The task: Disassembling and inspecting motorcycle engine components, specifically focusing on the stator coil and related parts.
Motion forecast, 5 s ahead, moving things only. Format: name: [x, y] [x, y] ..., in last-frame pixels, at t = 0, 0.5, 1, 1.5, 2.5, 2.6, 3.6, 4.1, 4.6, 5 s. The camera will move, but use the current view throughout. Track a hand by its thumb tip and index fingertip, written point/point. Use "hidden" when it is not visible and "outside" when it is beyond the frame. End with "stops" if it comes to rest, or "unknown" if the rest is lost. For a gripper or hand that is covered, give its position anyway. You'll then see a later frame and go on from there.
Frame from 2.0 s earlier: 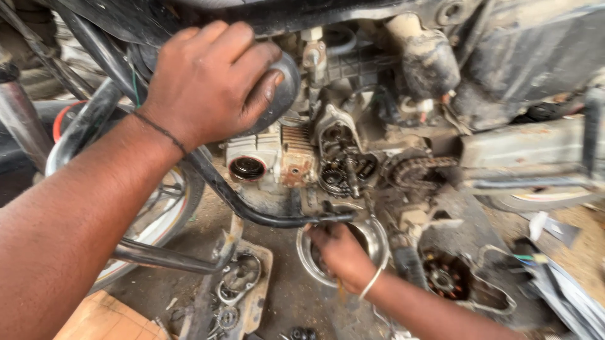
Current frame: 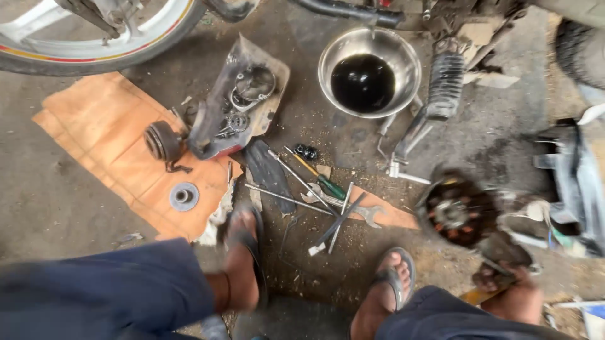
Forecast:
stator cover with copper coils: [465, 219] [429, 239] [433, 222] [379, 220] [342, 193] [341, 196] [338, 195] [336, 192] stops
yellow-handled scraper blade: [477, 296] [486, 298] [496, 301] [433, 286] [361, 265] [360, 275] [374, 229] [367, 216] stops
bunch of hand tools (green screwdriver, wrenches): [326, 201] [326, 201] [337, 196] [315, 209] [315, 264] stops
left hand: [63, 77]/[96, 57] [289, 222]/[322, 199] [317, 215]/[341, 186] [315, 218]/[323, 205] [334, 241]/[325, 234] [337, 229]/[332, 238] [318, 225]/[293, 197] [332, 227]/[304, 185] stops
right hand: [506, 261]/[495, 253] [481, 289]/[484, 279] [497, 263]/[498, 267] [436, 268]/[439, 254] [369, 233]/[367, 232] [365, 235]/[363, 237] [381, 240]/[384, 223] [378, 228]/[377, 215] [374, 225]/[374, 212] [371, 222]/[371, 210]

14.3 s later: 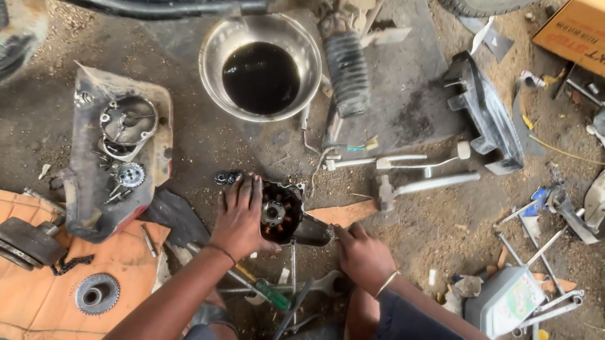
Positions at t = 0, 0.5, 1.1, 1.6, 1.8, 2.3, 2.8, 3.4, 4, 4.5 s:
stator cover with copper coils: [283, 213] [281, 212] [280, 211] [279, 211] [279, 209] [278, 210] [277, 208] [272, 208] [270, 205] [270, 202]
yellow-handled scraper blade: [333, 231] [330, 227] [331, 219] [330, 218] [331, 216] [320, 212] [321, 209] [308, 206] [299, 200] [297, 194]
left hand: [276, 255]/[255, 177] [279, 255]/[250, 177] [282, 252]/[247, 180] [283, 253]/[247, 180] [283, 253]/[248, 180] [282, 250]/[248, 180] [282, 249]/[245, 179] [279, 249]/[244, 177] [280, 247]/[235, 180] [284, 241]/[230, 188]
right hand: [339, 243]/[337, 227] [336, 233]/[334, 220] [339, 232]/[337, 217] [336, 228]/[335, 215] [338, 228]/[336, 215] [332, 222]/[328, 208] [331, 220]/[326, 208] [319, 213]/[311, 200] [310, 208]/[304, 195] [309, 204]/[298, 189]

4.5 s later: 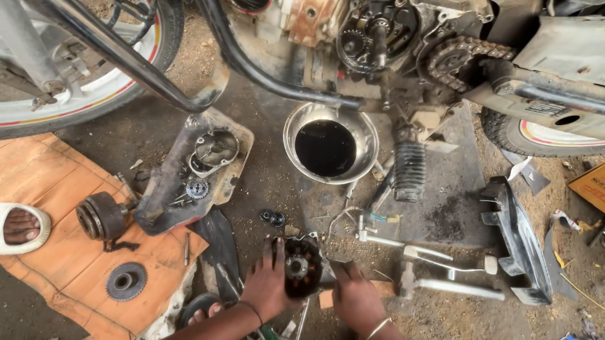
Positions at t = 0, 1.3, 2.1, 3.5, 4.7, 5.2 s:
yellow-handled scraper blade: [330, 268] [325, 256] hidden hidden [326, 253] [327, 252]
left hand: [305, 309]/[276, 241] [301, 310]/[278, 239] [296, 308]/[281, 238] [312, 306]/[292, 240] stops
right hand: [339, 282]/[332, 264] [332, 266]/[327, 246] [335, 265]/[328, 244] [334, 265]/[331, 252] stops

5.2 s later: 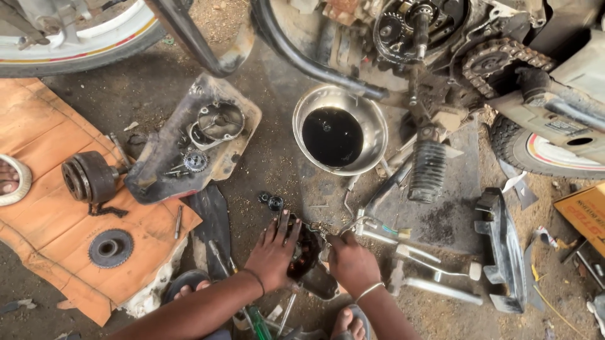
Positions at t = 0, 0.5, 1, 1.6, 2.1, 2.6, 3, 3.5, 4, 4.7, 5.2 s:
yellow-handled scraper blade: [325, 238] [327, 239] [318, 231] hidden hidden hidden [319, 231] [320, 229] stops
left hand: [295, 292]/[296, 220] [297, 290]/[295, 220] [297, 286]/[284, 220] [304, 284]/[285, 217] [300, 289]/[280, 221] stops
right hand: [334, 249]/[330, 239] [335, 246]/[330, 235] [328, 246]/[323, 234] [322, 244]/[318, 233] [317, 251]/[318, 235] [323, 252]/[319, 236] [333, 246]/[328, 235] [332, 245]/[327, 235] [337, 240]/[329, 229] [329, 238]/[320, 226] [337, 238]/[328, 227]

